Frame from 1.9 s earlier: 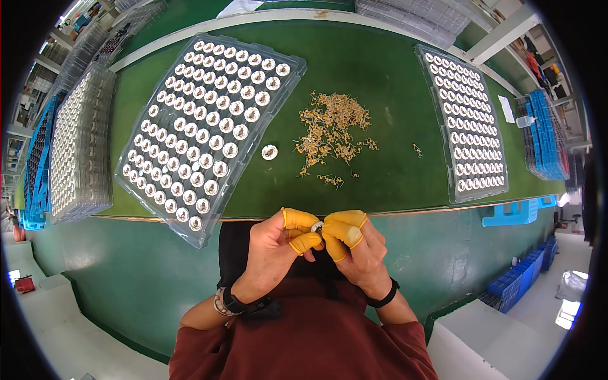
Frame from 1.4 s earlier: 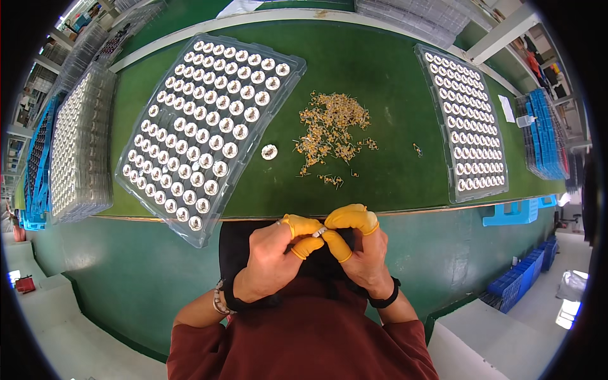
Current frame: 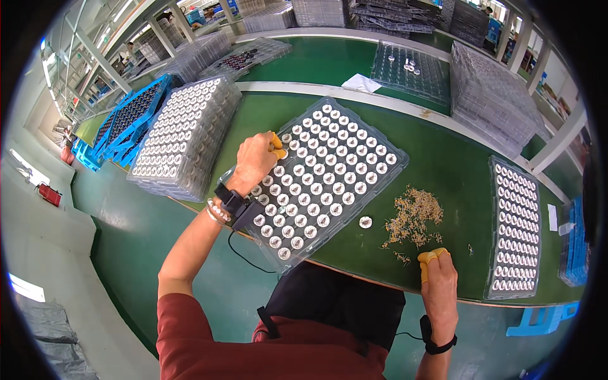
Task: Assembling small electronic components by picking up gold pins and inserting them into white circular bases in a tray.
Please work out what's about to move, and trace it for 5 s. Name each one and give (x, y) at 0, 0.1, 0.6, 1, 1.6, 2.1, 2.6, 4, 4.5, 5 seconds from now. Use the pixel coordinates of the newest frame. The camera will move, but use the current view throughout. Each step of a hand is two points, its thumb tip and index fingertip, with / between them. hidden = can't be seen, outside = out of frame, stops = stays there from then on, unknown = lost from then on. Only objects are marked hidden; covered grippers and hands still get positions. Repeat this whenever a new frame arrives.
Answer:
white circular base: (298, 170) (298, 170) (300, 170) (298, 171) (381, 285) (381, 287) (380, 285) (378, 273) (383, 281) (388, 285)
left hand: (276, 152)/(275, 147) (277, 152)/(274, 148) (293, 169)/(292, 161) (287, 171)/(284, 164) (374, 289)/(378, 278) (375, 290)/(376, 281) (374, 290)/(376, 280) (371, 276)/(384, 264) (378, 283)/(384, 270) (382, 289)/(385, 281)

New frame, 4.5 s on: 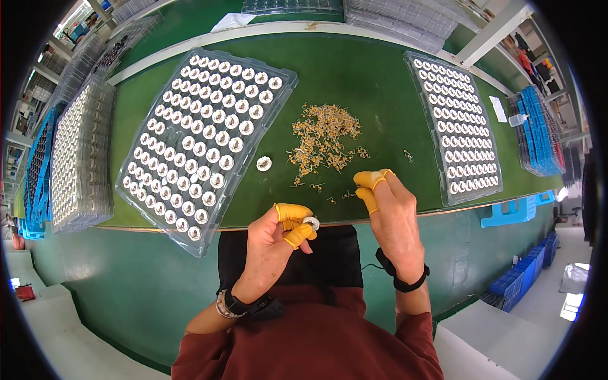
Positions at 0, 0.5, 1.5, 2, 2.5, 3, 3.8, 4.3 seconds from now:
white circular base: (311, 224) (317, 228) (315, 233) (319, 239) (206, 185) (172, 132) stops
left hand: (309, 226)/(310, 210) (316, 233)/(316, 222) (314, 238)/(314, 227) (318, 246)/(314, 234) (206, 186)/(204, 176) (168, 132)/(164, 128) stops
right hand: (363, 193)/(361, 184) (342, 214)/(342, 204) (327, 232)/(328, 227) (325, 240)/(332, 225) (355, 202)/(363, 197) (352, 197)/(360, 195) (350, 194)/(358, 192) unknown

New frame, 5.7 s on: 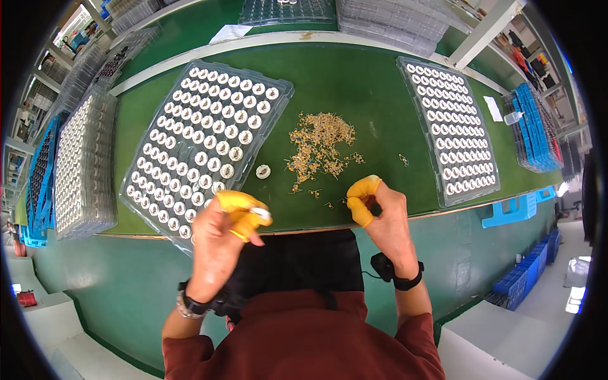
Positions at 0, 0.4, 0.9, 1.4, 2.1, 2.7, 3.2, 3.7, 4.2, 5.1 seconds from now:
white circular base: (260, 215) (319, 238) (317, 241) (317, 241) (295, 223) (305, 229) (316, 240) (317, 243) (317, 245) (182, 146)
left hand: (261, 217)/(254, 201) (315, 243)/(314, 231) (314, 246)/(313, 234) (316, 250)/(314, 234) (294, 227)/(302, 209) (303, 230)/(304, 216) (315, 246)/(312, 235) (315, 250)/(313, 239) (315, 253)/(312, 242) (175, 146)/(172, 142)
right hand: (351, 203)/(353, 198) (329, 232)/(337, 225) (323, 235)/(332, 229) (319, 243)/(329, 234) (351, 202)/(354, 194) (345, 199)/(356, 197) (329, 236)/(333, 229) (326, 238)/(328, 233) (320, 248)/(327, 237) (341, 205)/(349, 202)

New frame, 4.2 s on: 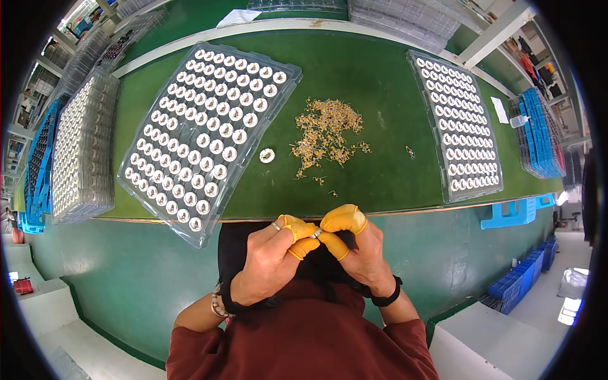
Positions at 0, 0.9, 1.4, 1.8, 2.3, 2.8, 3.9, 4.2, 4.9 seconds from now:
white circular base: (317, 234) (181, 130) (187, 129) (185, 130) (184, 128) stops
white circular base: (203, 141) (203, 141) (203, 141) (203, 141) (203, 141) (200, 143) (292, 214) (293, 216) (312, 224)
left hand: (315, 242)/(312, 230) (174, 130)/(171, 126) (180, 130)/(174, 126) (176, 134)/(174, 124) (182, 130)/(177, 124) (196, 144)/(192, 135) (288, 217)/(288, 206) (291, 219)/(291, 207) (309, 227)/(312, 218)
right hand: (320, 237)/(327, 226) (342, 194)/(350, 191) (343, 187)/(353, 185) (344, 187)/(353, 186) (342, 187)/(353, 186) (344, 183)/(348, 178) (351, 178)/(358, 172) (336, 171)/(353, 172) (322, 212)/(327, 206)

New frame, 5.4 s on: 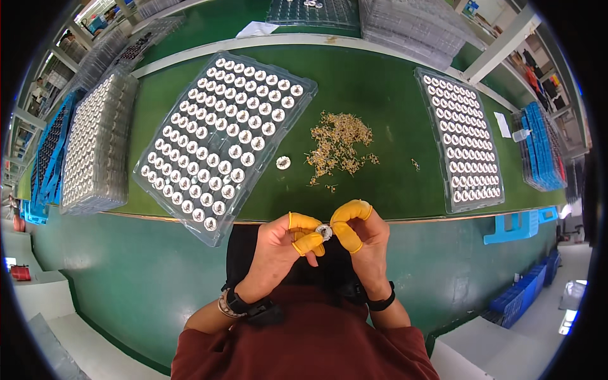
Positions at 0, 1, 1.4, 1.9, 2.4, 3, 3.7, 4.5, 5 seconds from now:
white circular base: (324, 232) (320, 235) (313, 234) (299, 222) (313, 230) (323, 238) (324, 237) (324, 241) (289, 227)
left hand: (318, 235)/(320, 228) (316, 242)/(317, 229) (310, 241)/(310, 224) (299, 224)/(305, 210) (309, 232)/(312, 221) (319, 243)/(319, 231) (319, 242)/(322, 230) (322, 249)/(321, 236) (283, 226)/(285, 217)
right hand: (333, 227)/(337, 218) (324, 238)/(328, 232) (320, 236)/(328, 225) (347, 203)/(354, 200) (354, 212)/(357, 205) (330, 233)/(334, 225) (329, 234)/(336, 225) (327, 244)/(332, 236) (329, 205)/(332, 191)

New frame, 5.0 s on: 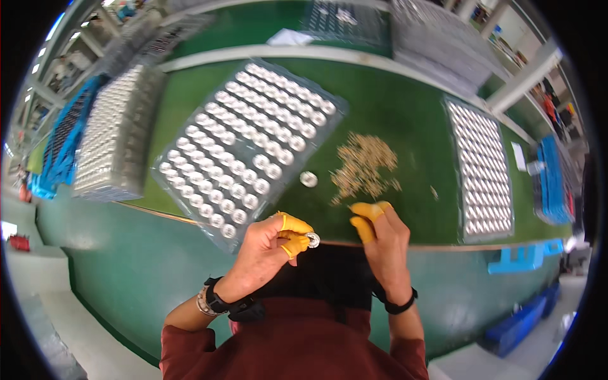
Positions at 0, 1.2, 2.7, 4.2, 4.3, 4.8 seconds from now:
white circular base: (312, 240) (233, 142) (255, 143) stops
white circular base: (261, 161) (261, 161) (261, 161) (335, 250) (335, 250) (330, 249)
left hand: (306, 239)/(309, 230) (216, 137)/(212, 132) (255, 163)/(251, 155) (327, 254)/(327, 244) (327, 253)/(327, 244) (322, 250)/(325, 243)
right hand: (352, 224)/(358, 210) (344, 212)/(349, 210) (357, 218)/(364, 217) (339, 246)/(341, 239) (339, 247)/(343, 239) (336, 249)/(338, 243)

